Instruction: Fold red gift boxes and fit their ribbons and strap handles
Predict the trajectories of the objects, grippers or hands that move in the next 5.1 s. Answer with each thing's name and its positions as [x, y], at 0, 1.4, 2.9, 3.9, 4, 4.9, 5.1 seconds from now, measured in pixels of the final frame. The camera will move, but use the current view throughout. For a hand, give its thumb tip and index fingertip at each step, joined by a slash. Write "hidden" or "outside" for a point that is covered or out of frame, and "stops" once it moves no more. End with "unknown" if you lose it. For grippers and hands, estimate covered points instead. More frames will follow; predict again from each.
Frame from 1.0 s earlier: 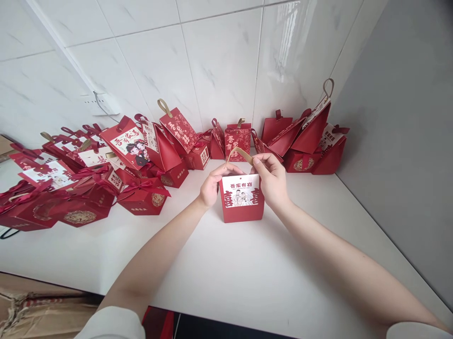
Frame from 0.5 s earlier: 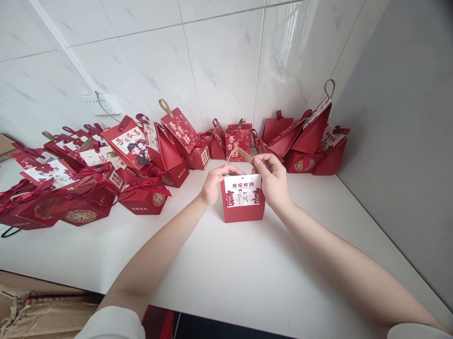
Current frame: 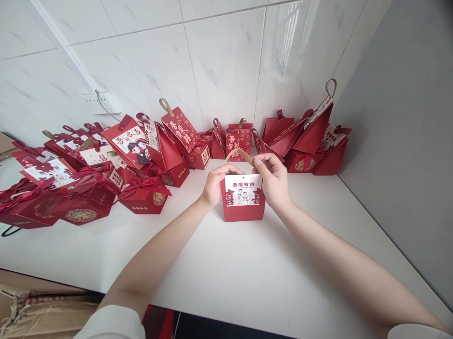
gold strap handle: [240, 152] [241, 148] [234, 161] [229, 162] [231, 161] [231, 166] [234, 171]
left hand: [229, 172]/[243, 177] [228, 176]/[244, 175] [246, 180]/[245, 179] [245, 182]/[239, 179] [246, 182]/[240, 180] [250, 181]/[249, 179] [251, 181]/[251, 179]
right hand: [256, 160]/[256, 162] [261, 157]/[260, 159] [250, 163]/[249, 163] [248, 177]/[248, 173] [249, 178]/[249, 173] [257, 177]/[249, 177] [256, 176]/[252, 177]

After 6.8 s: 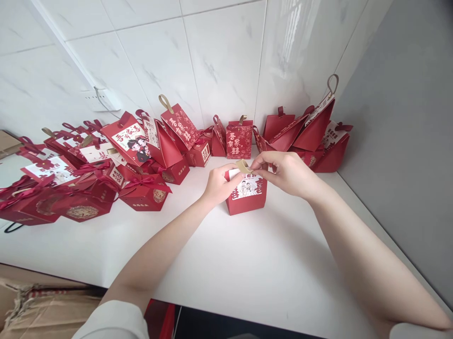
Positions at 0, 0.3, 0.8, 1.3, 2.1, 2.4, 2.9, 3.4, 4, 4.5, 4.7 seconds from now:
gold strap handle: [243, 166] [240, 169] [240, 170] [242, 165] [248, 162] [248, 162] [246, 161] [250, 168] [252, 166] [248, 167] [247, 165]

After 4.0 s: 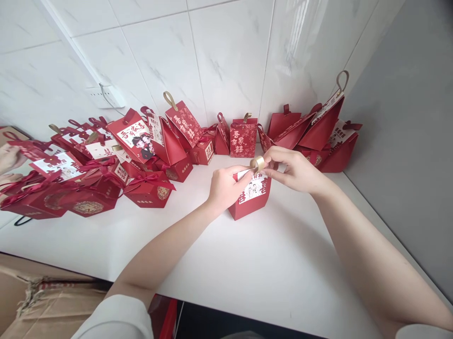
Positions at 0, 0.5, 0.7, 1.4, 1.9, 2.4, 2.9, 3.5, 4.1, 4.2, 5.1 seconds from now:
gold strap handle: [258, 164] [253, 165] [252, 163] [250, 159] [251, 165] [254, 165] [257, 160] [259, 166] [255, 165] [254, 165] [252, 161]

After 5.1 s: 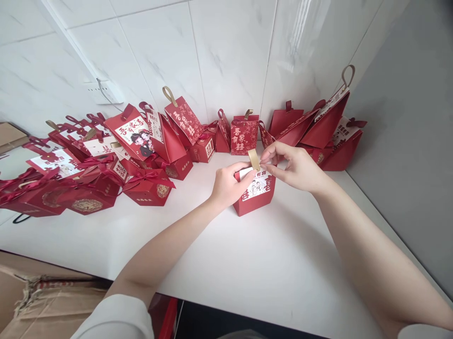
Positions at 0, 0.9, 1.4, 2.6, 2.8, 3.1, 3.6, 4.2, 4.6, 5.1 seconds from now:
red gift box with white illustrated card: [255, 190] [253, 189] [253, 189] [250, 188] [249, 188] [249, 187] [248, 185] [248, 187] [250, 188] [244, 187]
gold strap handle: [254, 159] [256, 156] [252, 157] [249, 158] [247, 159] [246, 157] [246, 157] [248, 159] [251, 156] [244, 155]
left hand: [256, 173]/[256, 169] [256, 172]/[253, 170] [254, 173]/[251, 171] [248, 170]/[246, 170] [252, 174]/[244, 164] [248, 169]/[243, 171] [244, 167]/[243, 171] [248, 175]/[249, 168] [255, 180]/[251, 173] [240, 161]/[244, 168]
right hand: [265, 168]/[264, 163] [257, 169]/[258, 167] [256, 169]/[259, 170] [253, 170]/[253, 169] [254, 170]/[254, 169] [254, 170]/[254, 169] [251, 171]/[255, 169] [257, 165]/[258, 164] [252, 163]/[253, 166] [250, 172]/[245, 166]

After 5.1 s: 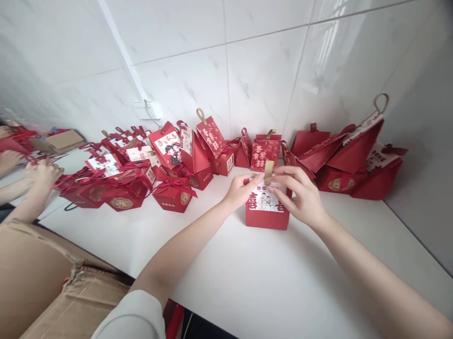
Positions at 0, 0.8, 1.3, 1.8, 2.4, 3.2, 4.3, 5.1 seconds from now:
left hand: [265, 176]/[267, 183] [272, 184]/[271, 191] [266, 177]/[266, 189] [267, 176]/[266, 186] [268, 184]/[264, 185] [266, 188]/[261, 188] [268, 189]/[269, 184] [272, 178]/[259, 189]
right hand: [275, 188]/[270, 181] [271, 197]/[266, 191] [273, 195]/[263, 187] [274, 190]/[269, 184] [275, 181]/[275, 183] [273, 189]/[273, 190] [278, 182]/[275, 182] [270, 190]/[270, 186]

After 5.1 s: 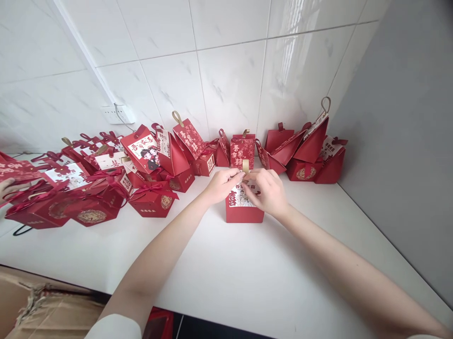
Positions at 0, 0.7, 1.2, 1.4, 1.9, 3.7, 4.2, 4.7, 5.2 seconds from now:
red gift box with white illustrated card: [244, 200] [242, 197] [244, 196] [244, 196] [245, 197] [256, 197] [256, 195] [236, 201] [203, 219]
gold strap handle: [246, 167] [246, 172] [246, 170] [247, 169] [246, 167] [256, 165] [255, 165] [239, 172] [214, 196]
left hand: [245, 173]/[236, 185] [243, 180]/[244, 184] [243, 181]/[243, 179] [244, 180]/[241, 182] [241, 175]/[240, 183] [251, 207]/[247, 192] [250, 206]/[247, 193] [221, 196]/[226, 191] [169, 213]/[187, 200]
right hand: [245, 185]/[245, 182] [247, 185]/[253, 175] [249, 179]/[251, 178] [249, 179]/[250, 179] [249, 178]/[253, 175] unknown

